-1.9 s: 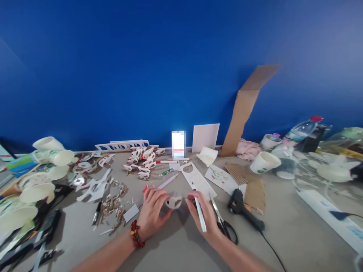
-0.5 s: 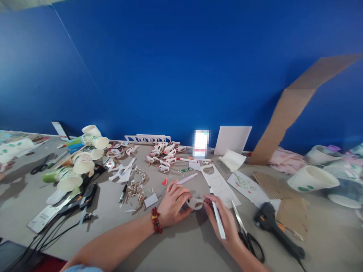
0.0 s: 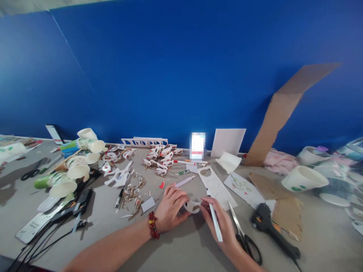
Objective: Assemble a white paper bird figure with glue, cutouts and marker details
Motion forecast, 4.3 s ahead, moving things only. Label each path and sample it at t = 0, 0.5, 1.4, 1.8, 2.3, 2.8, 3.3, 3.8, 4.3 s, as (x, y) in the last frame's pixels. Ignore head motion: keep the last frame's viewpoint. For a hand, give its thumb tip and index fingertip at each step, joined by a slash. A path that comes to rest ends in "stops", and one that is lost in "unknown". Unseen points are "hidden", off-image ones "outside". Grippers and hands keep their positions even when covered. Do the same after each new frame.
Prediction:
white marker with black tip: (216, 222) (217, 223) (219, 220) (218, 221) (218, 221) (224, 222) (225, 225) (230, 224) (229, 223)
white marker cap: hidden hidden hidden hidden hidden (178, 194) (178, 194) (187, 199) (192, 212)
left hand: (190, 211)/(191, 201) (190, 212)/(191, 202) (190, 211)/(190, 203) (189, 210)/(189, 202) (190, 212)/(189, 203) (168, 181)/(170, 181) (177, 197)/(175, 198) (190, 200)/(191, 201) (202, 214)/(203, 215)
right hand: (203, 207)/(202, 201) (204, 207)/(202, 201) (207, 206)/(206, 197) (206, 207)/(204, 198) (205, 206)/(202, 198) (211, 205)/(205, 197) (211, 208)/(202, 199) (212, 209)/(211, 214) (219, 209)/(208, 211)

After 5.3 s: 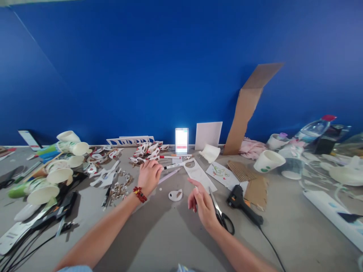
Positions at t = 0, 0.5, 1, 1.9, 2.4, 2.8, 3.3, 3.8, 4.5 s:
white paper bird cutout: (175, 196) (175, 196) (175, 194) (171, 190) (174, 193) (174, 195) (175, 195) (175, 194) (173, 191)
left hand: (162, 167)/(163, 169) (164, 174)/(166, 173) (174, 196)/(173, 189) (170, 194)/(170, 186) (172, 197)/(174, 189) (172, 200)/(175, 192) (173, 199)/(175, 191) (174, 198)/(175, 190) (166, 189)/(168, 183)
right hand: (194, 188)/(188, 180) (194, 185)/(189, 181) (192, 186)/(188, 182) (188, 189)/(184, 187) (186, 191)/(183, 188) (184, 192)/(180, 191) (184, 192)/(181, 192) (186, 191)/(183, 186) (185, 191)/(182, 187)

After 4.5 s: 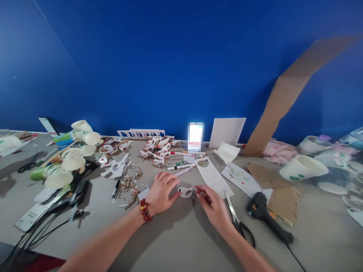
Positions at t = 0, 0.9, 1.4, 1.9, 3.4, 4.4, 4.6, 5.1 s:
small red paper piece: hidden (162, 175) (191, 189) (189, 182) (191, 183) (200, 178) (198, 186) (200, 203)
black-handled scissors: (237, 222) (237, 223) (237, 223) (227, 213) (196, 206) (206, 196) (211, 190) (212, 195)
left hand: (178, 188)/(179, 182) (161, 173)/(159, 175) (187, 185)/(184, 189) (185, 178)/(183, 183) (189, 180)/(186, 185) (201, 173)/(197, 175) (200, 180)/(197, 182) (199, 200)/(202, 197)
right hand: (198, 193)/(195, 188) (208, 191)/(203, 190) (241, 231)/(247, 236) (233, 221)/(227, 217) (191, 206)/(200, 214) (202, 194)/(209, 205) (206, 194)/(208, 195) (201, 202)/(207, 198)

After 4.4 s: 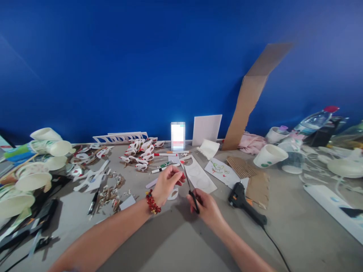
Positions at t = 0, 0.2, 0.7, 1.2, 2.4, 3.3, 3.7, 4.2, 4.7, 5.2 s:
small red paper piece: (183, 178) (181, 187) (184, 203) (178, 181) (180, 179) (181, 179) (185, 188) (188, 204) (186, 196) (177, 185)
black-handled scissors: (192, 195) (196, 188) (196, 194) (191, 198) (188, 198) (188, 198) (197, 190) (196, 196) (195, 195) (187, 203)
left hand: (183, 173)/(180, 176) (183, 181)/(180, 183) (183, 202)/(186, 198) (177, 181)/(176, 184) (181, 178)/(179, 182) (182, 178)/(179, 181) (183, 187)/(183, 190) (185, 201)/(185, 204) (184, 194)/(184, 198) (174, 185)/(174, 187)
right hand: (186, 194)/(194, 204) (189, 193)/(192, 195) (185, 203)/(191, 198) (186, 201)/(189, 204) (182, 205)/(191, 208) (181, 203)/(191, 208) (189, 194)/(191, 197) (188, 203)/(192, 205) (186, 201)/(191, 204) (183, 211)/(191, 213)

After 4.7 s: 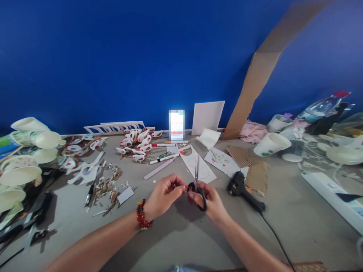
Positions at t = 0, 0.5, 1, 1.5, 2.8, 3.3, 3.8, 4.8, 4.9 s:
small red paper piece: (187, 187) (177, 176) (176, 175) (177, 172) (162, 186) (163, 193) (159, 188) (157, 195) (157, 195)
black-handled scissors: (197, 187) (187, 195) (186, 194) (188, 191) (202, 217) stops
black hot glue gun: (242, 190) (242, 190) (242, 190) (242, 190) (242, 190) (242, 190) (265, 184) (187, 194) (187, 194)
left hand: (184, 186)/(184, 189) (174, 177)/(174, 179) (175, 176)/(174, 178) (177, 171)/(176, 174) (162, 185)/(161, 187) (163, 189)/(161, 190) (156, 187)/(158, 187) (154, 196)/(152, 201) (154, 199)/(155, 199)
right hand: (187, 192)/(191, 195) (184, 203)/(191, 204) (182, 202)/(193, 204) (182, 195)/(195, 200) (211, 211)/(215, 210) (247, 200)/(246, 192) (266, 184)/(242, 185) (181, 202)/(186, 209) (180, 204)/(185, 210)

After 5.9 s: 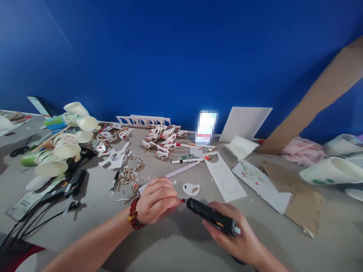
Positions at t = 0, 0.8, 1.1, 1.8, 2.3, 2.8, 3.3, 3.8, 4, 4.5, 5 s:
small red paper piece: (183, 201) (181, 197) (179, 194) (178, 186) (182, 189) (183, 186) (184, 185) (185, 186) (185, 185) (185, 186) hidden
black hot glue gun: (214, 218) (208, 230) (244, 223) (274, 224) (292, 225) stops
left hand: (176, 206)/(179, 204) (177, 200)/(180, 200) (174, 197)/(178, 197) (177, 185)/(177, 186) (183, 189)/(181, 191) (187, 185)/(182, 187) (187, 184)/(182, 186) stops
right hand: (207, 221)/(206, 217) (212, 230)/(205, 222) (226, 216)/(225, 205) unknown

